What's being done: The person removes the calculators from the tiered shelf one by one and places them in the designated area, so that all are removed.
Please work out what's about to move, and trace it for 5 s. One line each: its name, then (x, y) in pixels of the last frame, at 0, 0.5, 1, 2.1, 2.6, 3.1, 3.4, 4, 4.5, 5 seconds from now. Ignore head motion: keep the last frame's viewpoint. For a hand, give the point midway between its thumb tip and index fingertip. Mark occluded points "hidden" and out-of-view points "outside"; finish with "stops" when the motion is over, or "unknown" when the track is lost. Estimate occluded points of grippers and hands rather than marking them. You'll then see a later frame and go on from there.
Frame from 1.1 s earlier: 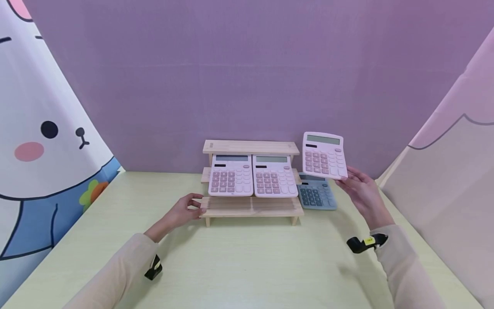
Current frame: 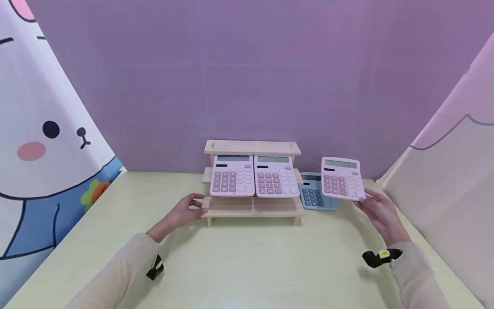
pink calculator: (342, 179) (350, 187) (355, 191) stops
right hand: (360, 195) (368, 203) (374, 207) stops

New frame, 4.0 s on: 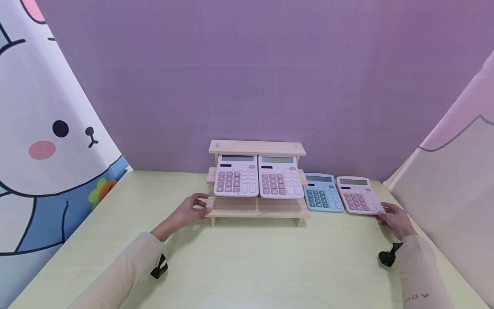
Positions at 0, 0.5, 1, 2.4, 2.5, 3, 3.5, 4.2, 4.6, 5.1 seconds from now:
right hand: (379, 210) (379, 210) (379, 210) (365, 203) (362, 203) (348, 202) (333, 202) (314, 200) (307, 197) (300, 193)

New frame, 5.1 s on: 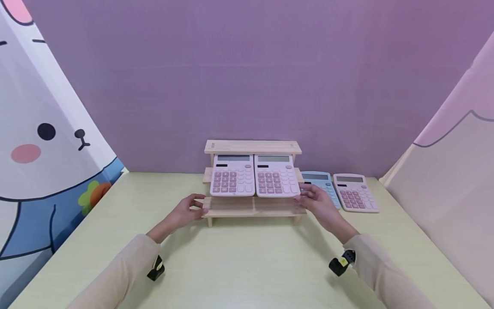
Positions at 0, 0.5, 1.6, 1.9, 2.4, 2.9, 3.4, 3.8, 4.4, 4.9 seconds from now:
pink calculator: (276, 176) (276, 176) (277, 176) (278, 177) (278, 177) (279, 177) (284, 177) (291, 178) (306, 180) (318, 183)
right hand: (296, 192) (296, 190) (297, 190) (298, 190) (299, 191) (300, 192) (306, 192) (312, 194) (326, 197) (341, 201)

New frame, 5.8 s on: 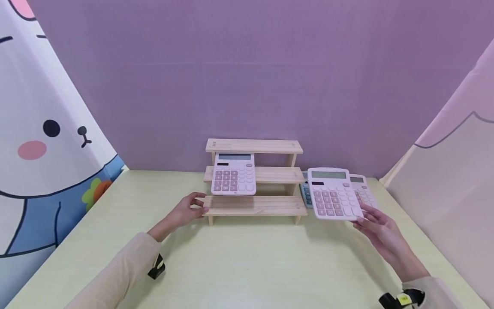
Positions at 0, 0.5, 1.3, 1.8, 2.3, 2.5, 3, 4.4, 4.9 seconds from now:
pink calculator: (333, 194) (334, 204) (332, 216) (332, 219) stops
right hand: (357, 213) (358, 223) (354, 232) (354, 234) (351, 235) (352, 237) (354, 238) stops

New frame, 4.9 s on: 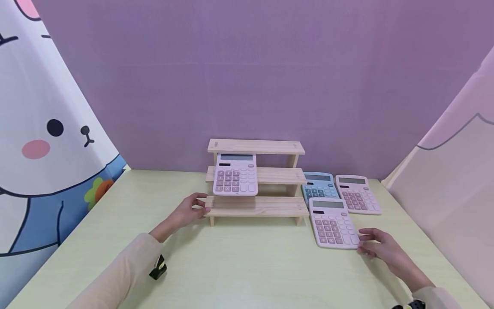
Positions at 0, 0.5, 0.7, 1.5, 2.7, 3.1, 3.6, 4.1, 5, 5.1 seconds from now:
right hand: (360, 239) (359, 232) (355, 230) (328, 223) (282, 211) (269, 205) (260, 197) (254, 192) stops

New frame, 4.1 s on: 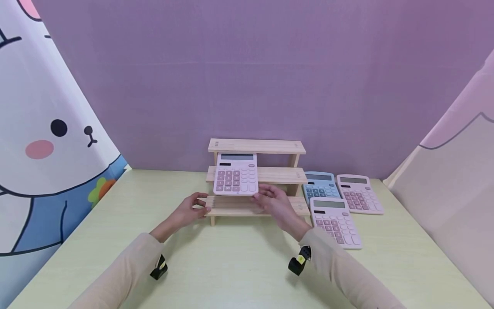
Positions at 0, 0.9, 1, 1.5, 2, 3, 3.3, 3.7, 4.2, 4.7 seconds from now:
pink calculator: (236, 174) (236, 174) (236, 174) (236, 174) (237, 175) (237, 176) (237, 176) (239, 175) (245, 178) (254, 178)
right hand: (255, 191) (254, 188) (254, 188) (254, 188) (255, 188) (256, 191) (256, 191) (258, 191) (265, 193) (274, 195)

